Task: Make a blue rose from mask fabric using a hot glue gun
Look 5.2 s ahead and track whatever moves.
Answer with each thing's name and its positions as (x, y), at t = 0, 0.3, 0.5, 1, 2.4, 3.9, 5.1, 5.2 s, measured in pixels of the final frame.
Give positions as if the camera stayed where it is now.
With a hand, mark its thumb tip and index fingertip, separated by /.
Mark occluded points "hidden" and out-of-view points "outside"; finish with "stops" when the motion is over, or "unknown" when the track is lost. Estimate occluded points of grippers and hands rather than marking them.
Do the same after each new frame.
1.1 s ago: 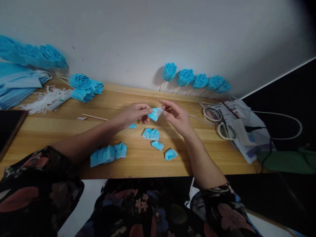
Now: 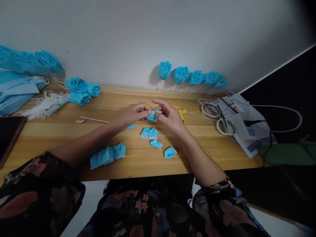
left hand: (153, 113)/(150, 115) (151, 110)/(147, 112) (151, 109)/(146, 111) (151, 110)/(146, 112) (151, 107)/(146, 109) (150, 110)/(145, 110) (151, 113)/(148, 113) (151, 113)/(148, 113)
right hand: (152, 114)/(149, 102) (156, 110)/(152, 101) (156, 109)/(154, 103) (154, 112)/(152, 110) (157, 112)/(149, 112) (152, 113)/(155, 118) (152, 112)/(158, 116) (152, 112)/(158, 117)

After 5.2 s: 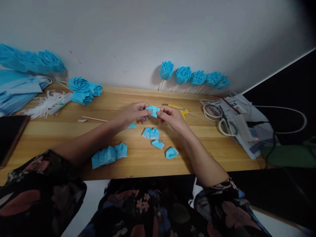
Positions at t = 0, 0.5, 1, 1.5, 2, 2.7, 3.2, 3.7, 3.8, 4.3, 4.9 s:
folded blue fabric petal: (153, 111) (154, 111) (152, 111) (151, 112) (151, 113) (155, 105) (155, 114) (155, 115) (156, 115) (155, 125) (155, 125)
strip of glued blue petals: hidden hidden hidden hidden hidden hidden (141, 105) (141, 105) (141, 106) (142, 111) (149, 106)
left hand: (153, 113)/(150, 113) (153, 110)/(151, 112) (152, 113)/(149, 114) (150, 113)/(148, 114) (150, 114)/(149, 115) (154, 108)/(150, 112) (152, 120)/(149, 119) (152, 119)/(149, 119) (151, 114)/(150, 115) (135, 104)/(134, 105) (142, 102)/(140, 103)
right hand: (154, 112)/(160, 117) (155, 112)/(160, 116) (154, 113)/(159, 117) (153, 113)/(156, 118) (156, 111)/(156, 116) (159, 107)/(160, 110) (159, 106)/(156, 106) (156, 111)/(155, 109) (158, 110)/(156, 107) (156, 114)/(153, 118) (156, 109)/(153, 100)

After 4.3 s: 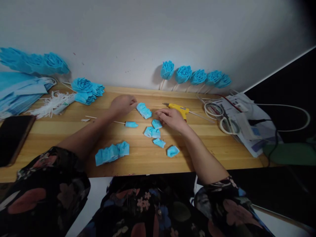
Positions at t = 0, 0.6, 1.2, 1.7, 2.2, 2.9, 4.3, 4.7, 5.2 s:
strip of glued blue petals: (144, 111) (150, 105) (154, 95) (152, 99) (143, 95) (144, 90) stops
yellow hot glue gun: (180, 110) (180, 110) (180, 110) (180, 110) (179, 111) (198, 89) (170, 102) (172, 100) (175, 98)
left hand: (136, 104)/(135, 105) (144, 101)/(141, 102) (153, 99)/(150, 108) (154, 110)/(148, 112) (148, 101)/(145, 107) stops
right hand: (157, 114)/(154, 117) (158, 108)/(154, 99) (155, 104)/(157, 105) (154, 106)/(153, 106) (186, 110)/(187, 117) (191, 103)/(191, 101) (171, 111)/(168, 119) (173, 109)/(170, 118) (174, 108)/(172, 118)

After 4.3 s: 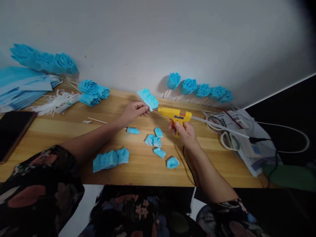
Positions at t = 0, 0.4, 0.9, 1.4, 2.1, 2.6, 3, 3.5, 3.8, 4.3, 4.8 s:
folded blue fabric petal: (159, 132) (159, 132) (159, 132) (159, 132) (159, 132) (157, 128) (162, 121) (161, 121) stops
strip of glued blue petals: (148, 99) (147, 99) (148, 99) (145, 97) (147, 99) (149, 100) (152, 104) (154, 106) stops
left hand: (150, 108)/(148, 112) (151, 108)/(148, 112) (150, 108)/(149, 112) (148, 105)/(146, 109) (152, 105)/(147, 111) (151, 108)/(149, 113) (154, 115)/(153, 118) (155, 117)/(154, 119) (155, 119)/(154, 121) stops
right hand: (175, 122)/(170, 129) (177, 121)/(172, 128) (179, 120)/(175, 128) (182, 114)/(178, 123) (159, 126)/(156, 129) (159, 125)/(159, 126) (165, 120)/(169, 112) (164, 120)/(164, 106) (163, 121)/(161, 114) (162, 121)/(163, 116) (163, 118)/(162, 118)

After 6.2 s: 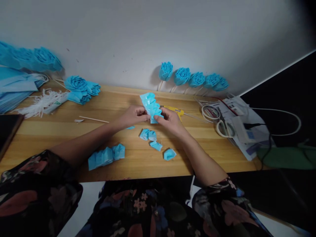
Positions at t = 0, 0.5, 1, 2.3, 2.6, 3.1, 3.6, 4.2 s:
strip of glued blue petals: (151, 105) (149, 104) (153, 103) (157, 103) (158, 102) (157, 104) (154, 107) (154, 107)
long strip of glued blue petals: (107, 157) (107, 157) (107, 157) (107, 157) (111, 154) (135, 153) stops
left hand: (152, 118)/(149, 119) (152, 117)/(148, 117) (152, 115)/(147, 116) (122, 119)/(123, 118) (108, 155)/(112, 144) (142, 118)/(143, 113) (154, 116)/(147, 117) (153, 116)/(149, 118)
right hand: (153, 117)/(155, 118) (155, 115)/(159, 116) (157, 112)/(161, 115) (156, 112)/(162, 118) (157, 109)/(162, 117) (157, 111)/(164, 118) (159, 109)/(161, 118) (153, 116)/(156, 118)

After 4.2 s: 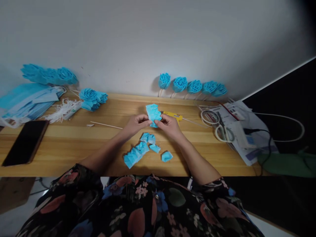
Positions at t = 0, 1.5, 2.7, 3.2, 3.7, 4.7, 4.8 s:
folded blue fabric petal: (154, 124) (155, 128) (153, 139) stops
strip of glued blue petals: (154, 114) (154, 117) (155, 126) (153, 127) stops
right hand: (152, 122)/(156, 123) (153, 121)/(155, 123) (154, 120)/(158, 124) (154, 118)/(157, 124) (159, 114)/(156, 121) (154, 121)/(151, 114) (154, 122)/(150, 114)

